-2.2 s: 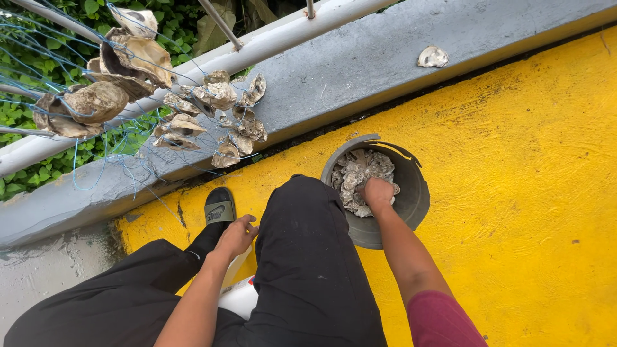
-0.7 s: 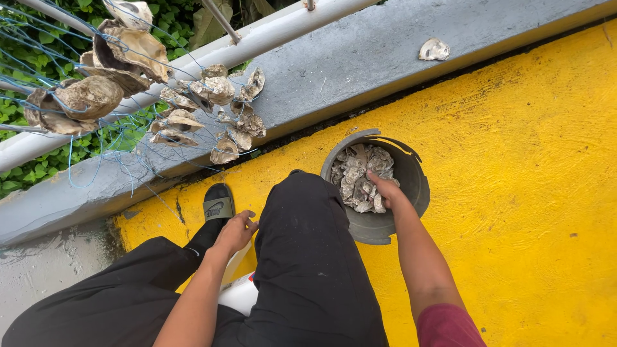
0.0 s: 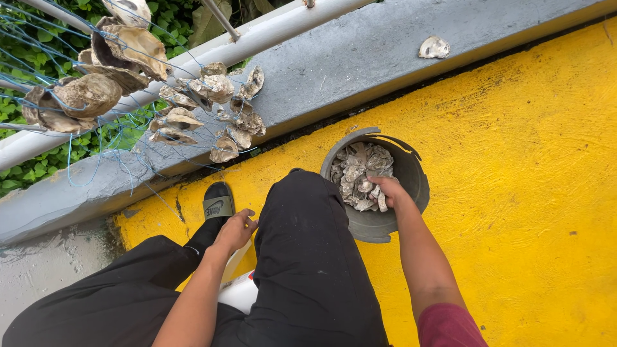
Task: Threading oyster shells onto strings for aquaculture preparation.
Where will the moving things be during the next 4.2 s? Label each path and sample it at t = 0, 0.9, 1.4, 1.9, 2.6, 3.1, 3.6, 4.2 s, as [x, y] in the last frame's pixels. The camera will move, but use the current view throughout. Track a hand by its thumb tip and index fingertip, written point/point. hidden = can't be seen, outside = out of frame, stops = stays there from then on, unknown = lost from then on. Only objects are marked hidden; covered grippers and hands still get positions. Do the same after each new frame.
handful of oyster shells: [378, 196] [369, 177] [377, 181] [364, 187] [340, 91] [304, 68] stops
left hand: [256, 223]/[251, 214] [254, 224]/[251, 213] [254, 224]/[251, 214] [257, 223]/[252, 214] [243, 211]/[238, 190] [248, 204]/[238, 191] [247, 207]/[239, 192] [248, 209]/[240, 194]
right hand: [369, 177]/[366, 181] [386, 157]/[362, 157] [386, 159]/[374, 168] [356, 184]/[362, 181] [333, 97]/[338, 93] [296, 78]/[295, 72] [302, 79]/[304, 73] [297, 71]/[296, 62]

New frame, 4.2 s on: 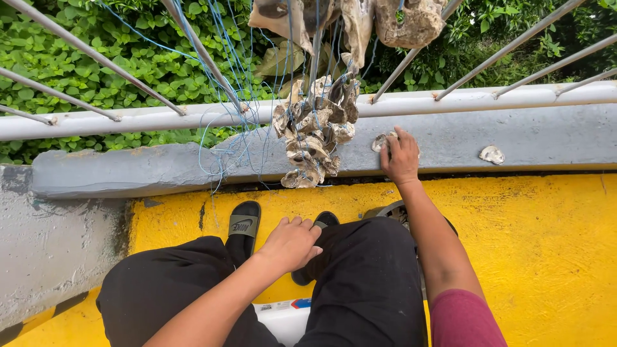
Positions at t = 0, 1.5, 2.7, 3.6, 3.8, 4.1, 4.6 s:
handful of oyster shells: [388, 143] [405, 158] stops
single oyster shell: hidden [285, 226] [299, 228] [270, 296] [283, 283] [320, 311] [329, 328]
blue string: hidden [231, 192] [165, 318] [284, 278] [301, 271] [303, 275] [342, 290]
left hand: [319, 253]/[312, 235] [211, 167]/[204, 152] [10, 192]/[102, 150] [296, 273]/[286, 278] [288, 262]/[277, 260] [285, 283]/[294, 259] [316, 324]/[319, 312]
right hand: [384, 145]/[387, 138] [295, 229]/[293, 218] [291, 226]/[287, 214] [280, 282]/[280, 276] [290, 273]/[292, 266] [320, 295]/[323, 292] [343, 321]/[332, 318]

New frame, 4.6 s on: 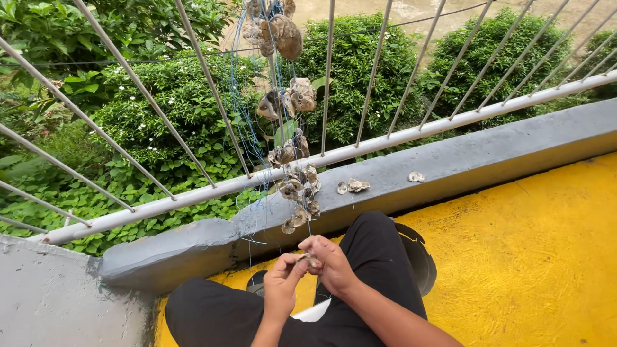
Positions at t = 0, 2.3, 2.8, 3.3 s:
single oyster shell: [310, 260] [287, 253] [315, 272] [315, 268]
blue string: [309, 231] hidden [418, 177] [376, 202]
left hand: [303, 263]/[304, 259] [285, 253]/[288, 247] [313, 275]/[309, 255] [312, 274]/[305, 263]

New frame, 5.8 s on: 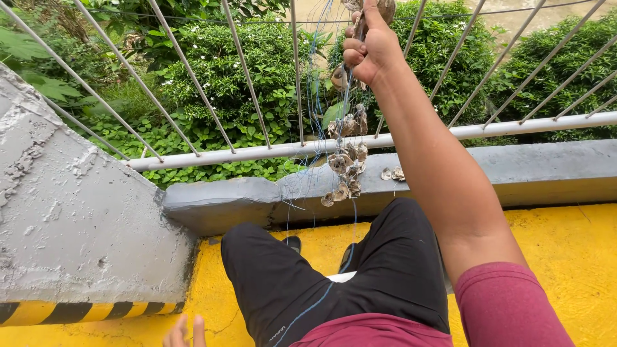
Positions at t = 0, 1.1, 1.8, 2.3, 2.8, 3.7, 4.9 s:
single oyster shell: [359, 27] outside hidden hidden hidden hidden outside
blue string: [318, 301] [401, 203] [417, 218] [446, 124] [438, 166] [445, 161] [426, 16]
right hand: outside/[356, 18] [371, 75]/[364, 81] [378, 85]/[367, 93] [467, 156]/[446, 157] [486, 225]/[462, 223] [564, 289]/[567, 286] [458, 3]/[451, 9]

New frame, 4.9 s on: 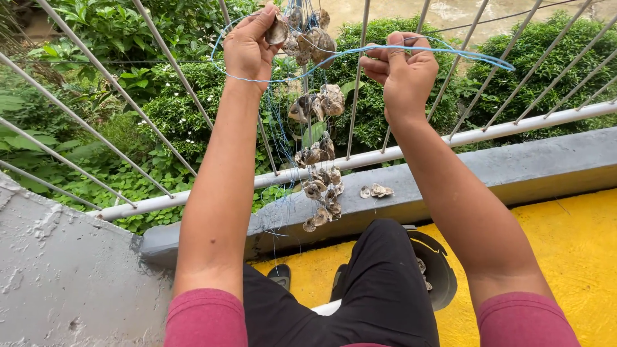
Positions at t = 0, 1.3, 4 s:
single oyster shell: [276, 29] [277, 41] [289, 43]
blue string: [371, 48] [360, 96] hidden
left hand: [266, 11]/[271, 11] [269, 20]/[273, 17] [284, 30]/[286, 25]
right hand: [397, 35]/[394, 40] [281, 5]/[290, 12] unknown

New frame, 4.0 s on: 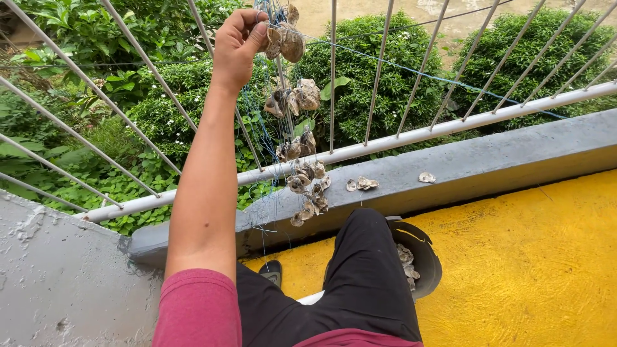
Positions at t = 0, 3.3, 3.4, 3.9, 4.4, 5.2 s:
blue string: hidden hidden hidden hidden [365, 194] [312, 72]
left hand: [264, 24]/[265, 19] [273, 38]/[271, 20] [272, 37]/[270, 19] [278, 38]/[279, 31] [287, 36]/[288, 25] [282, 44]/[287, 33]

